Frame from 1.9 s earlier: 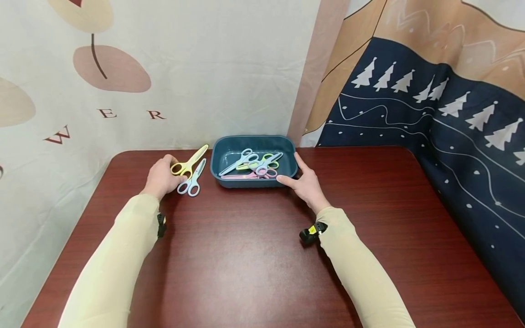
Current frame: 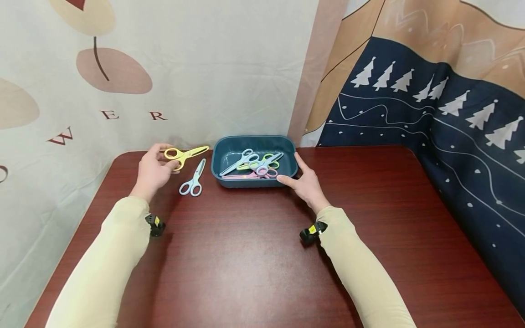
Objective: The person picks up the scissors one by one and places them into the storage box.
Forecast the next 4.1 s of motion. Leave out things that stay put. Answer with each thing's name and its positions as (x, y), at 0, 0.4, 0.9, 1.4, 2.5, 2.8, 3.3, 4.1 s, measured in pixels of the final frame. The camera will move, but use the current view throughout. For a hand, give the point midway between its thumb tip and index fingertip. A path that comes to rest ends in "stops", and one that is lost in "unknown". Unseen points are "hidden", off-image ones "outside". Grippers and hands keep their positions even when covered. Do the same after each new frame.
yellow scissors: (185, 155) (184, 154) (187, 150) (193, 148) (213, 146) (218, 147) (227, 148) (240, 155)
left hand: (167, 155) (165, 153) (168, 149) (174, 146) (192, 142) (198, 143) (208, 142) (222, 148)

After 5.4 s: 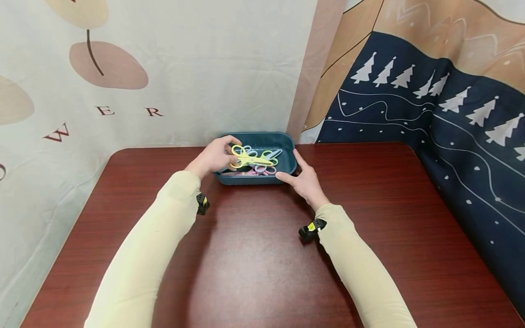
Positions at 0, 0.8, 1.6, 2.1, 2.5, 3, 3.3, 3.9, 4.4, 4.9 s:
yellow scissors: (250, 159) (278, 164) stops
left hand: (232, 152) (234, 154) (226, 151) (216, 148) (207, 149) (198, 152) (194, 155) (185, 163) (183, 174) (183, 180)

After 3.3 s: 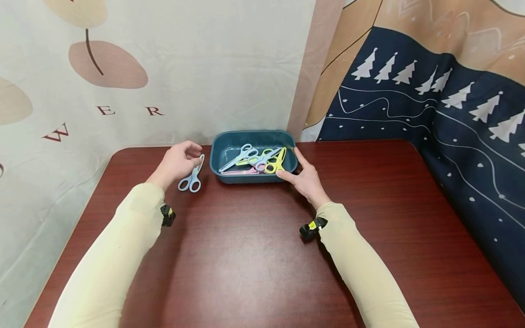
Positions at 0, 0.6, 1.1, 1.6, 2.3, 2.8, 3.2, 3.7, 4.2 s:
left hand: (194, 154) (186, 162) (183, 173) (183, 179) (185, 184) stops

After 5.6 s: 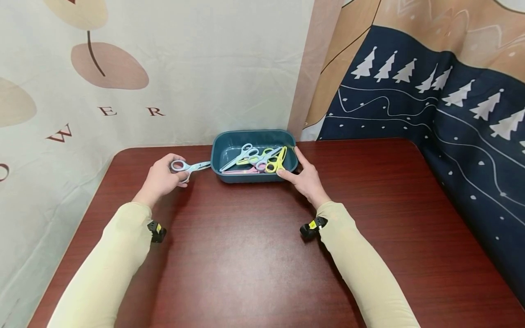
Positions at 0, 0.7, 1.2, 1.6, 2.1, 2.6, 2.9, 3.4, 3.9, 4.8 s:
light blue scissors: (191, 169) (185, 162) (182, 155) (183, 151) (190, 149) (199, 146) (205, 144) (214, 142) (221, 141) (234, 142)
left hand: (178, 168) (172, 160) (167, 153) (169, 150) (176, 148) (185, 143) (190, 142) (200, 140) (208, 138) (221, 138)

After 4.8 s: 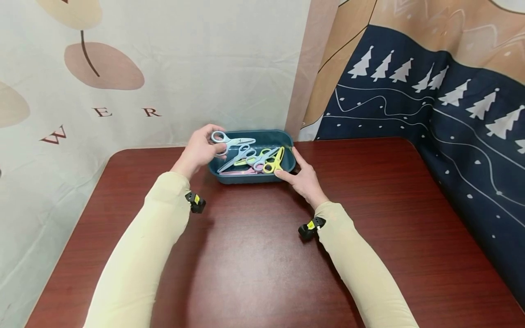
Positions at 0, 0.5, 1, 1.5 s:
light blue scissors: (231, 142) (238, 143) (243, 145) (248, 149)
left hand: (218, 138) (224, 139) (231, 141) (234, 145)

